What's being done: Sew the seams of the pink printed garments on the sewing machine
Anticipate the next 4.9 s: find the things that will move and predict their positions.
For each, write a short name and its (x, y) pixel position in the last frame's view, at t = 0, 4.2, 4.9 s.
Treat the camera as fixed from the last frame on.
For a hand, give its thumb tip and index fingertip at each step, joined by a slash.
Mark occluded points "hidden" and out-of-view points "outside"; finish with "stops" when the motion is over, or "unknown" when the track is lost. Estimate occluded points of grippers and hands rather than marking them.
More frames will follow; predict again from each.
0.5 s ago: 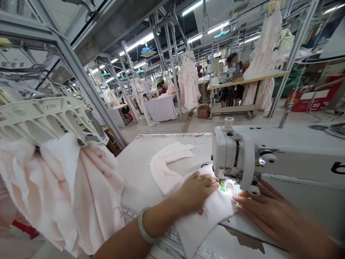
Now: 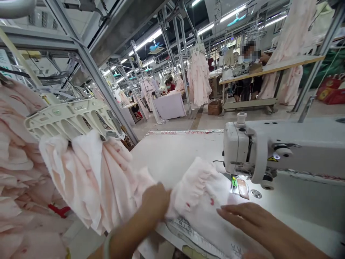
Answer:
pink printed garment: (121, 187) (178, 197) (175, 173)
left hand: (167, 190)/(163, 193) (217, 175)/(210, 179) (229, 195)/(228, 194)

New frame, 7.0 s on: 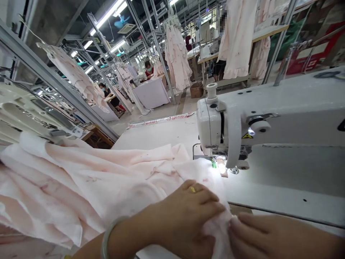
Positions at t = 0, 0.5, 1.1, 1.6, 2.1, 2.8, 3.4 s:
pink printed garment: (146, 187) (143, 192) (143, 178) (146, 184) (147, 180) (150, 179) (149, 176)
left hand: (213, 230)/(227, 209) (211, 209)/(220, 212) (212, 182)/(218, 183) (206, 199)/(214, 188) (209, 175)/(206, 172) (210, 193)/(218, 192) (212, 195)/(217, 199)

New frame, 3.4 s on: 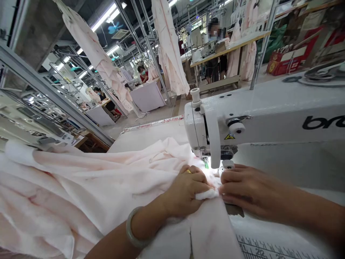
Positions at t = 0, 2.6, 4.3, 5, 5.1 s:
pink printed garment: (143, 180) (142, 172) (133, 194) (145, 176) (146, 177)
left hand: (205, 195)/(210, 199) (150, 203)/(159, 191) outside (203, 184)/(200, 190) (208, 184)/(206, 188)

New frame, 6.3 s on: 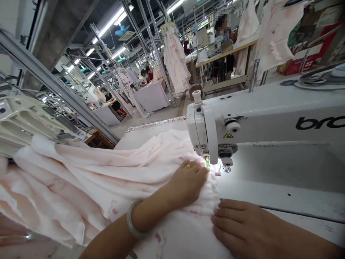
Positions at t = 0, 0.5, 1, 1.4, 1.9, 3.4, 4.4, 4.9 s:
pink printed garment: (146, 173) (146, 175) (146, 169) (149, 168) (152, 166) (152, 163) stops
left hand: (201, 176)/(206, 178) (212, 197)/(214, 184) (205, 182)/(212, 177) (201, 176)/(208, 176) (211, 178)/(214, 183) (199, 181)/(201, 184) (210, 176)/(206, 181) (205, 180)/(207, 181)
right hand: (221, 231)/(215, 239) (222, 227)/(217, 239) (220, 203)/(212, 214) (218, 191)/(209, 200) (223, 202)/(208, 199) (216, 174)/(214, 178) (219, 179)/(212, 186) (219, 184)/(215, 192)

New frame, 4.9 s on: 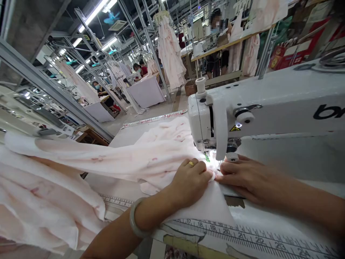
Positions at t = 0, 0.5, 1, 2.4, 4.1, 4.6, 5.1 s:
pink printed garment: (151, 158) (148, 157) (149, 153) (149, 158) (143, 156) (147, 155) (147, 156)
left hand: (206, 176)/(207, 177) (205, 178)/(209, 177) (202, 168)/(205, 171) (200, 179)/(206, 178) (208, 179)/(206, 181) (212, 182)/(211, 184) (211, 183)/(212, 181)
right hand: (221, 180)/(217, 187) (222, 176)/(210, 176) (221, 171)/(211, 170) (224, 202)/(206, 204) (222, 185)/(214, 190) unknown

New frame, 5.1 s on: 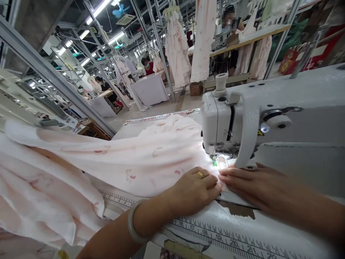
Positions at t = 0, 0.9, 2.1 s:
left hand: (217, 189)/(218, 186) (211, 175)/(217, 175) (208, 175)/(214, 171)

